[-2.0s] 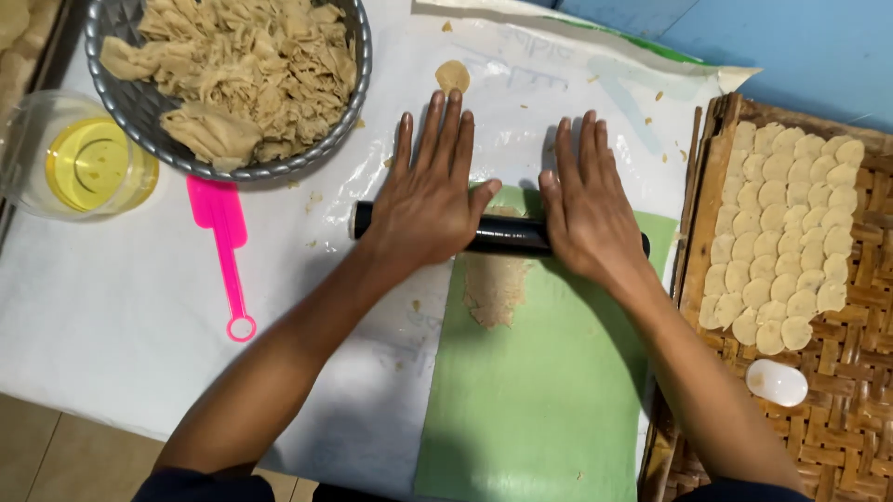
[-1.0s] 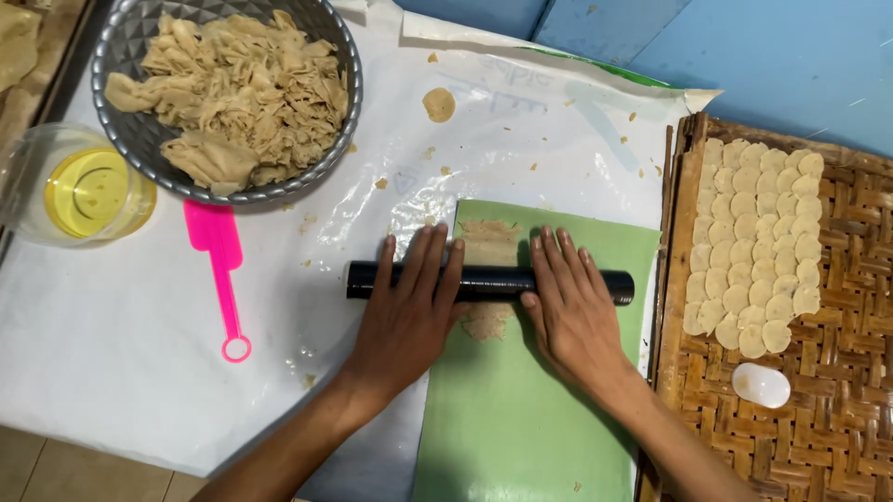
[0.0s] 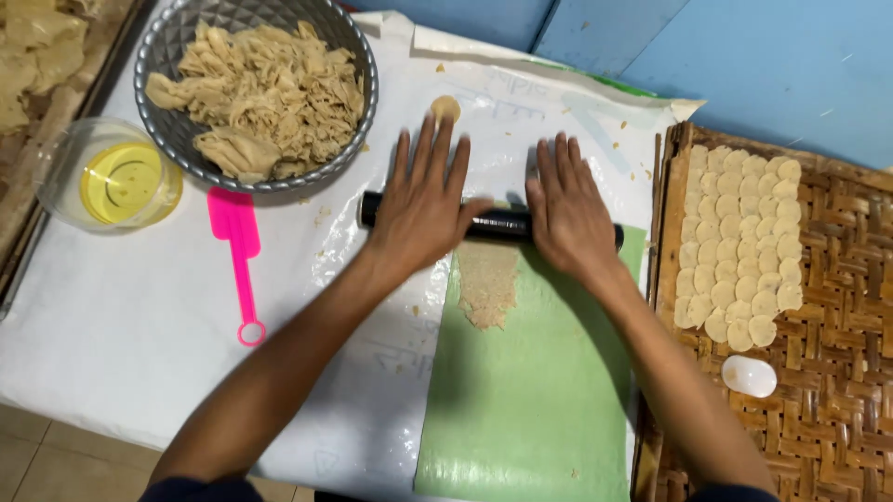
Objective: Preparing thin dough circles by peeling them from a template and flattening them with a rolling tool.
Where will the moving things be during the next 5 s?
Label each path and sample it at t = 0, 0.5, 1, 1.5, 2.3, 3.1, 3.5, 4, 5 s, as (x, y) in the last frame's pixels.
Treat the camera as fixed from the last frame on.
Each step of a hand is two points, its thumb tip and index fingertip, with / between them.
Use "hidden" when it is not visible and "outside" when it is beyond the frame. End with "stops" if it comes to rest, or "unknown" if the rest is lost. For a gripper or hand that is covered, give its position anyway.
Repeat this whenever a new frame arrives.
black rolling pin: (491, 223) (491, 271) (493, 259) (492, 217) (499, 220) (509, 176) (531, 131) (525, 138) (496, 144)
left hand: (490, 198)/(463, 139) (472, 298)/(464, 240) (483, 287)/(459, 222) (493, 189)/(462, 140) (498, 227)/(473, 166) (464, 193)/(460, 149) (464, 198)/(458, 189) (463, 214)/(439, 193) (442, 213)/(417, 195)
right hand: (527, 183)/(539, 143) (518, 295)/(540, 242) (518, 272)/(541, 217) (529, 176)/(544, 143) (515, 221)/(535, 170) (581, 136)/(564, 115) (541, 172)/(549, 143) (506, 197)/(510, 186) (498, 226)/(496, 214)

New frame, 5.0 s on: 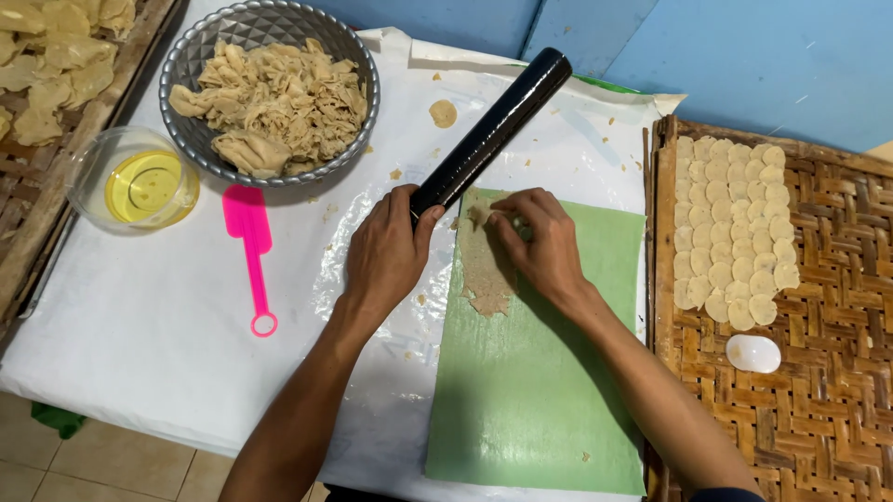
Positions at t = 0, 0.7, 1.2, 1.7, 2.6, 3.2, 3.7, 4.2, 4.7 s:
black rolling pin: (487, 139) (508, 202) (493, 238) (494, 238) (492, 238) (494, 185) (499, 242) (502, 234) (503, 208)
left hand: (440, 208)/(415, 194) (455, 238)/(439, 198) (457, 253)/(457, 212) (473, 247)/(449, 193) (473, 256)/(451, 198) (446, 203)/(447, 161) (465, 252)/(459, 205) (484, 243)/(456, 188) (482, 181)/(454, 143)
right hand: (495, 219)/(492, 208) (514, 261)/(499, 242) (515, 244)/(515, 201) (512, 241)/(524, 192) (512, 249)/(527, 199) (537, 120)/(546, 99) (507, 252)/(515, 204) (508, 236)/(520, 187) (513, 172)/(524, 136)

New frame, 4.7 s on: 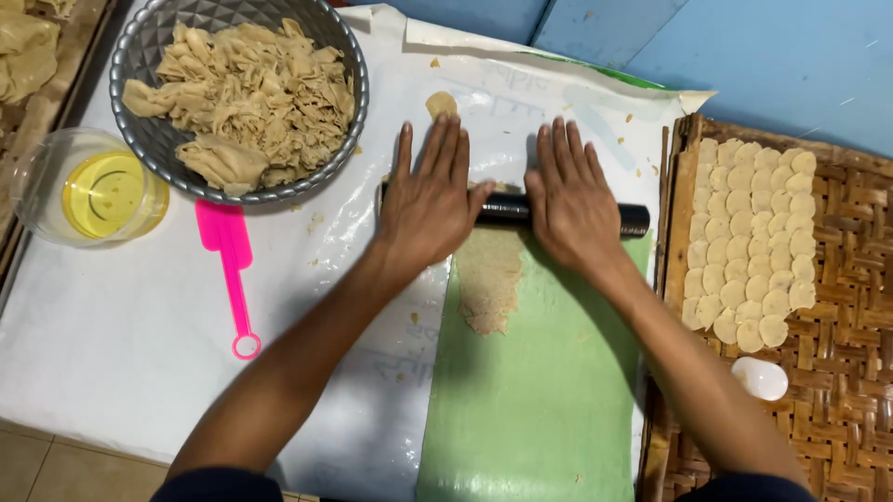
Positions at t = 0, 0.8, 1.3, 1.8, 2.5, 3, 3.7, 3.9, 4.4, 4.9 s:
black rolling pin: (513, 211) (521, 182) (514, 158) (539, 139) (546, 141) (482, 110) (478, 116) (480, 119) (527, 201) (495, 249)
thin flattened dough sheet: (490, 268) (490, 268) (488, 272) (492, 279) stops
left hand: (491, 182)/(463, 136) (461, 175)/(458, 155) (453, 171)/(436, 159) (477, 193)/(453, 179) (480, 246)/(458, 207) (446, 222)/(410, 187) (443, 222)/(408, 187) (444, 224)/(409, 183) (455, 261)/(443, 207) (464, 267)/(453, 214)
right hand: (527, 173)/(540, 131) (544, 113)/(559, 87) (501, 213)/(516, 190) (519, 182)/(531, 173) (536, 193)/(527, 171) (494, 254)/(499, 238) (488, 255)/(482, 241) (479, 257)/(477, 250) (484, 263)/(480, 252) (502, 247)/(508, 195)

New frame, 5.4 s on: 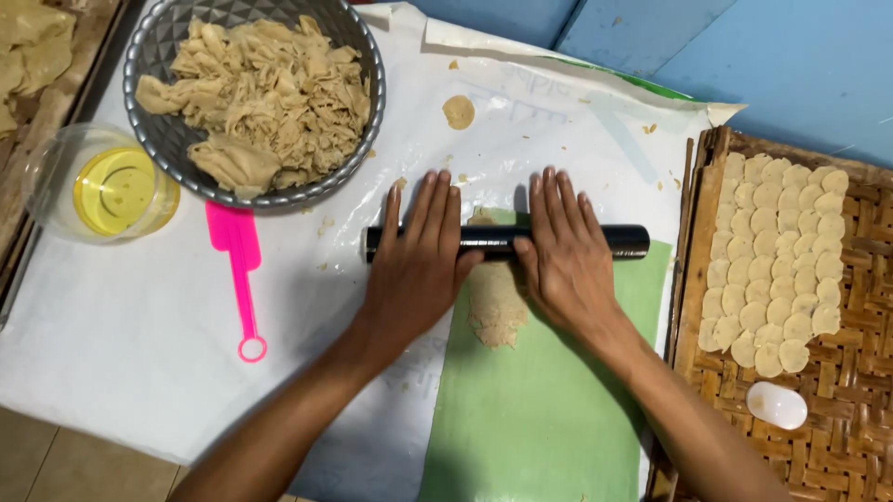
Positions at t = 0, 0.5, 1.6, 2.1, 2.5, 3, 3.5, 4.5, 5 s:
black rolling pin: (507, 243) (503, 205) (544, 205) (539, 197) (520, 277) (531, 255) (531, 240) (539, 188) (554, 205)
left hand: (487, 251)/(455, 188) (480, 162)/(456, 111) (482, 231)/(486, 250) (475, 272)/(457, 225) (472, 286)/(487, 247) (516, 237)/(496, 181) (518, 222)/(498, 164) (473, 216)/(467, 178) (475, 220)/(468, 259)
right hand: (514, 237)/(531, 179) (522, 150)/(537, 105) (524, 256)/(523, 241) (527, 263)/(526, 255) (556, 272)/(568, 233) (568, 217)/(580, 177) (568, 198)/(577, 156) (677, 139)/(629, 130) (556, 217)/(562, 185)

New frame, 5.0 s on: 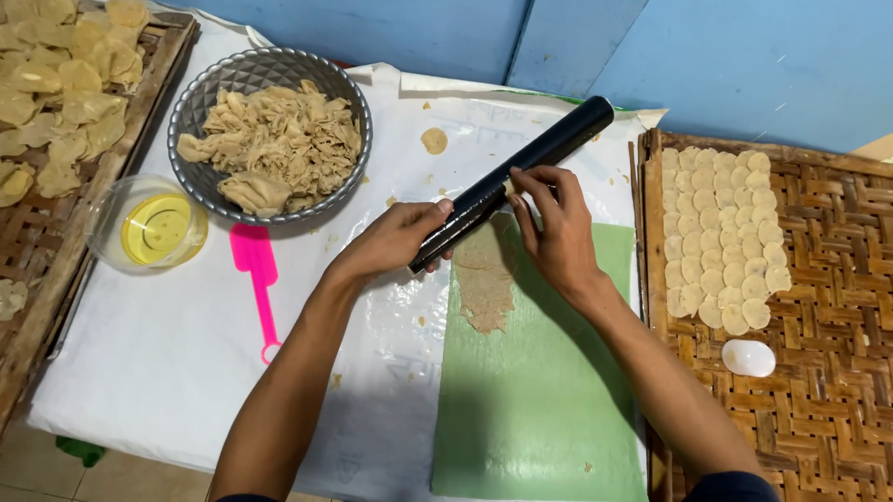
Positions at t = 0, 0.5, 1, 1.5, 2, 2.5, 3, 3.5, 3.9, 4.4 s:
black rolling pin: (511, 183) (493, 163) (530, 167) (514, 161) (527, 210) (516, 243) (516, 233) (515, 203) (516, 187) (495, 151)
left hand: (450, 203)/(449, 239) (427, 196)/(436, 230) (469, 234)/(473, 246) (454, 227)/(453, 229) (464, 246)/(459, 205) (495, 263)/(492, 215) (511, 258)/(487, 195) (507, 186)/(490, 148) (474, 201)/(471, 169) (450, 197)/(430, 181)
right hand: (515, 194)/(514, 166) (513, 238)/(512, 231) (518, 227)/(518, 219) (517, 233)/(518, 230) (532, 271)/(517, 246) (539, 244)/(550, 201) (539, 239)/(553, 195) (544, 159)/(554, 135) (579, 147)/(562, 143) (493, 181)/(506, 173)

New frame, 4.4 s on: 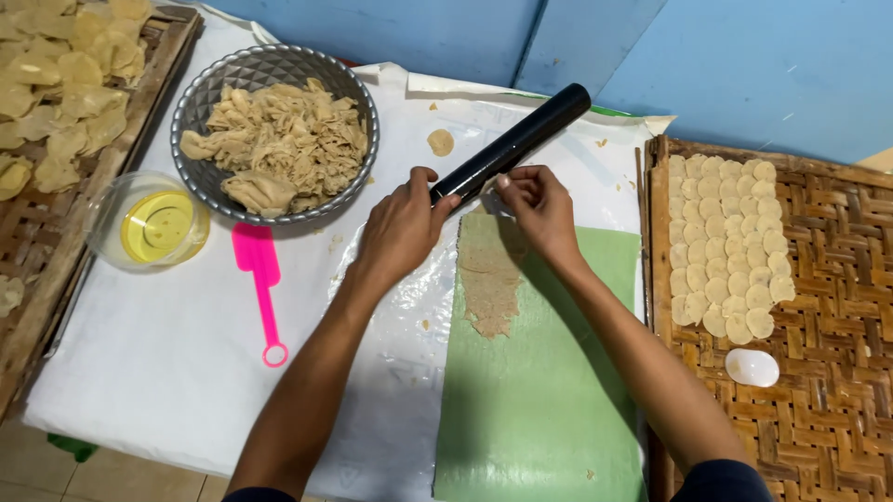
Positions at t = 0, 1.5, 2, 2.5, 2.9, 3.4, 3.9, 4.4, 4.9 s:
black rolling pin: (500, 153) (477, 127) (487, 244) (488, 250) (486, 264) (487, 259) (490, 280) (505, 230) (498, 282)
thin flattened dough sheet: (490, 272) (478, 286) (481, 264) stops
left hand: (452, 199)/(432, 182) (434, 201)/(425, 192) (432, 277)/(440, 234) (456, 231)/(443, 197) (452, 277)/(436, 222) (459, 272)/(434, 213) (444, 285)/(443, 253) (475, 232)/(453, 177) (460, 299)/(438, 250)
right hand: (496, 184)/(509, 176) (473, 272)/(470, 260) (504, 306)/(495, 291) (509, 219)/(519, 187) (501, 281)/(518, 229) (498, 275)/(518, 221) (523, 272)/(522, 248) (527, 199)/(543, 167) (540, 302)/(536, 259)

